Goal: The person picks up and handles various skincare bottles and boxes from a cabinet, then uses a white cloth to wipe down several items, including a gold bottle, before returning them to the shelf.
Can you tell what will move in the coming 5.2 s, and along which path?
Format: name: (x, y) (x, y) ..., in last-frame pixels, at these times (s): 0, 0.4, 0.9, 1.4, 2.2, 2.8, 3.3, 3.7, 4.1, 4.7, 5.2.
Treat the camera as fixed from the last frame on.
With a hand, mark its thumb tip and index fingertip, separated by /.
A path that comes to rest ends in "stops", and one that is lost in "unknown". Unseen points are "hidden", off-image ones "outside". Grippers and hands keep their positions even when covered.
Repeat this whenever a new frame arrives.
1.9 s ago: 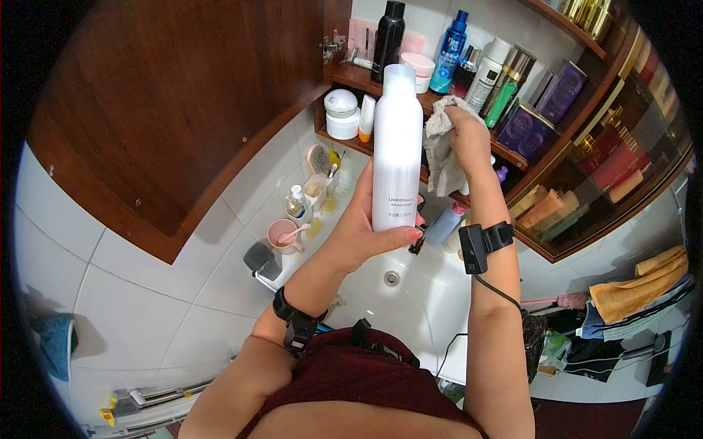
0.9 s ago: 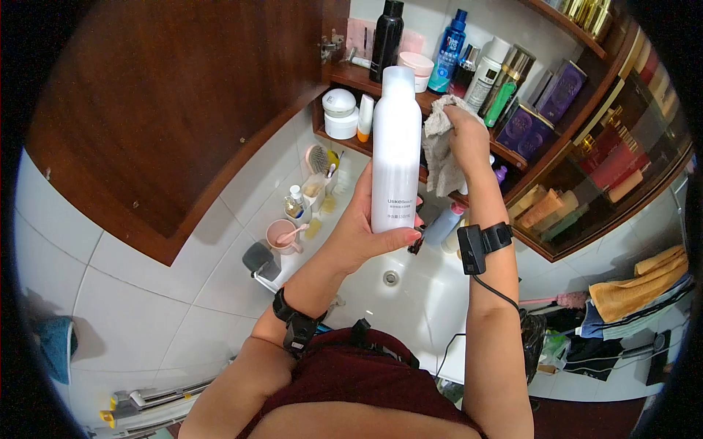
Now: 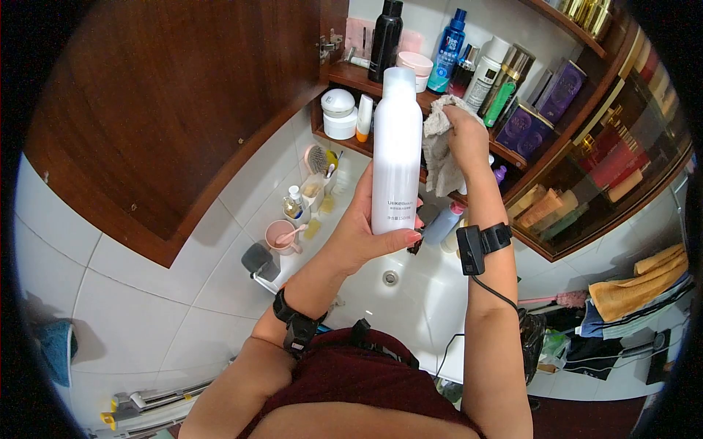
white spray can: (397, 151) (396, 151) (395, 151) (391, 143) (359, 36) stops
black spray can: (386, 38) (386, 38) (386, 38) (386, 38) (386, 38) (386, 38) (386, 38) (389, 29) (371, 46) (403, 129) (384, 148)
white cloth: (440, 145) (440, 146) (440, 145) (439, 142) (441, 131) (440, 128) (441, 127) (441, 129) (439, 129) (438, 137) (438, 141)

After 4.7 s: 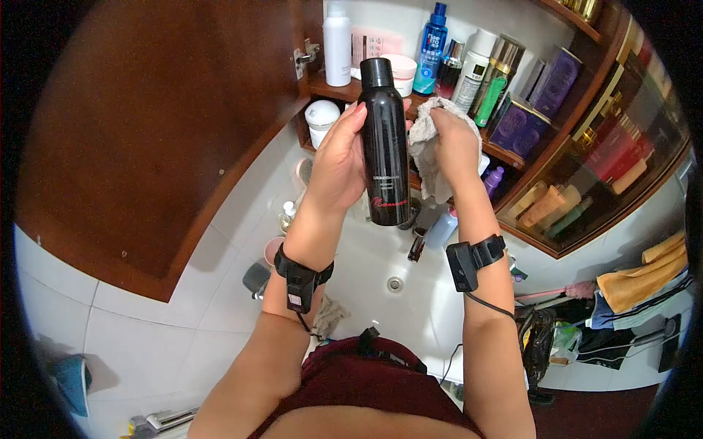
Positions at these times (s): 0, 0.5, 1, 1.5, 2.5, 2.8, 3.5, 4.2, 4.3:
black spray can: (384, 145) (365, 168) (343, 170) (335, 169) (331, 154) (327, 80) (361, 35) (363, 43) (363, 43)
left hand: (360, 106)/(391, 96) (310, 123)/(380, 117) (325, 127)/(370, 110) (310, 125)/(355, 108) (291, 112)/(341, 96) (315, 59)/(301, 45) (385, 38)/(349, 18) (375, 67)/(358, 62) (374, 69)/(360, 65)

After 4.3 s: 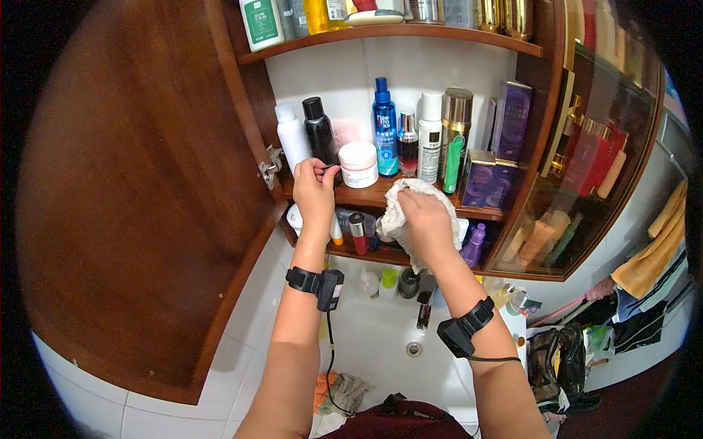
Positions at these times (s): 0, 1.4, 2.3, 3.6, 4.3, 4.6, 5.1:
blue spray bottle: (384, 128) (384, 124) (404, 190) (448, 291) (436, 264) (426, 268) (373, 182)
white cloth: (397, 218) (482, 311) (493, 300) (484, 285) (451, 304) (429, 321) (457, 338)
left hand: (335, 167)/(321, 166) (393, 133)/(370, 121) (416, 206)/(395, 165) (444, 310)/(449, 273) (435, 298)/(421, 259) (422, 296)/(421, 253) (379, 191)/(358, 160)
right hand: (412, 213)/(403, 195) (493, 304)/(492, 276) (515, 285)/(512, 256) (470, 288)/(480, 255) (438, 298)/(447, 272) (414, 323)/(433, 288) (450, 331)/(446, 322)

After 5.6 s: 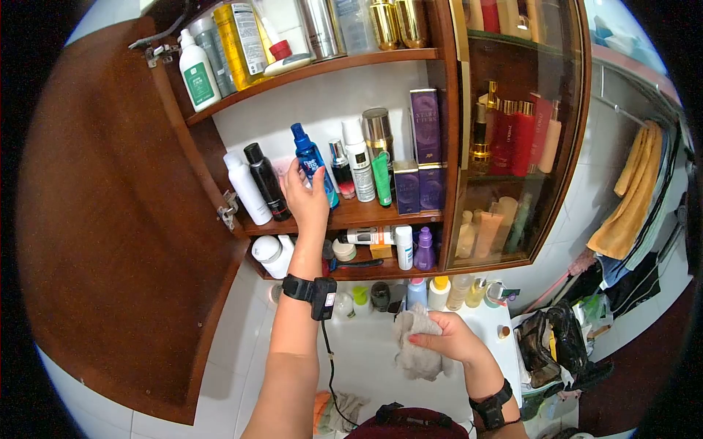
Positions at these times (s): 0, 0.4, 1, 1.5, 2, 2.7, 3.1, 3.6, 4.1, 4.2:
gold bottle: (412, 22) (412, 22) (412, 22) (412, 22) (408, 7) (382, 8) (379, 7) (408, 192) (429, 312) (432, 305)
white cloth: (418, 344) (413, 342) (407, 340) (423, 276) (462, 226) (498, 253) (494, 259) (510, 251) (442, 279) (443, 270)
left hand: (321, 170)/(298, 160) (332, 190)/(297, 161) (333, 191)/(301, 160) (364, 130)/(344, 99) (425, 25)/(386, 17) (408, 19)/(377, 17) (401, 20)/(378, 22) (407, 246)/(407, 198) (396, 319)/(433, 312) (407, 316)/(434, 303)
right hand: (410, 339)/(405, 326) (404, 339)/(398, 324) (400, 333)/(393, 320) (432, 255)/(425, 234) (485, 172)/(469, 144) (524, 202)/(505, 169) (520, 209)/(501, 172) (587, 230)/(535, 176) (455, 270)/(450, 226) (453, 261)/(458, 223)

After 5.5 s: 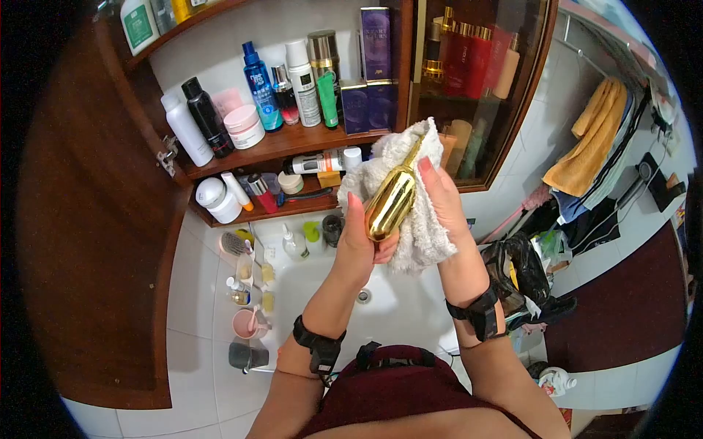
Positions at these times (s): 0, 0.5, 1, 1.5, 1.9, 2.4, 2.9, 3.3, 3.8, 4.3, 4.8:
gold bottle: (394, 195) (419, 183) (420, 175) (440, 162) (427, 177) (429, 186) (427, 197) (425, 212) (421, 172) (434, 181) (423, 188)
white cloth: (413, 209) (428, 217) (416, 232) (426, 229) (430, 254) (441, 244) (441, 215) (447, 214) (433, 239) (424, 247) (429, 255)
left hand: (346, 189)/(401, 210) (375, 197)/(417, 221) (375, 213)/(405, 215) (417, 240)/(414, 258) (412, 179)/(413, 156) (417, 196)/(397, 160) (422, 225)/(400, 183) (390, 207)/(412, 206) (418, 227)/(413, 203) (427, 238)/(395, 227) (413, 201)/(405, 166)
right hand: (424, 154)/(399, 145) (440, 175)/(409, 163) (416, 219)/(399, 179) (457, 178)/(422, 167) (457, 173)/(412, 168) (465, 174)/(424, 169) (449, 165)/(433, 158) (465, 150)/(423, 145) (411, 182)/(409, 155) (457, 186)/(413, 181) (452, 197)/(424, 187)

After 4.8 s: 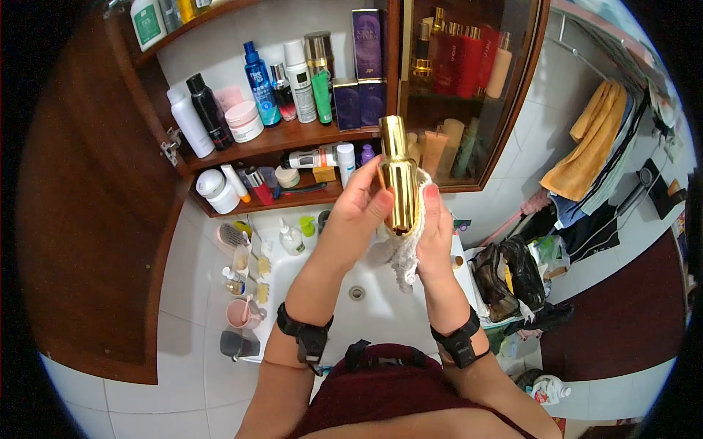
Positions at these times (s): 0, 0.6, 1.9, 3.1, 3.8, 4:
gold bottle: (399, 178) (377, 176) (352, 173) (356, 181) (358, 184) (362, 189)
white cloth: (408, 245) (404, 220) (388, 221) (414, 227) (415, 227) (415, 215)
left hand: (389, 189)/(387, 158) (348, 181)/(383, 161) (336, 180)/(363, 163) (310, 181)/(372, 155) (312, 183)/(379, 159) (317, 190)/(378, 163)
right hand: (430, 188)/(405, 179) (401, 200)/(405, 189) (389, 222)/(391, 205) (421, 218)/(433, 187) (426, 212)/(434, 181) (432, 193)/(434, 162)

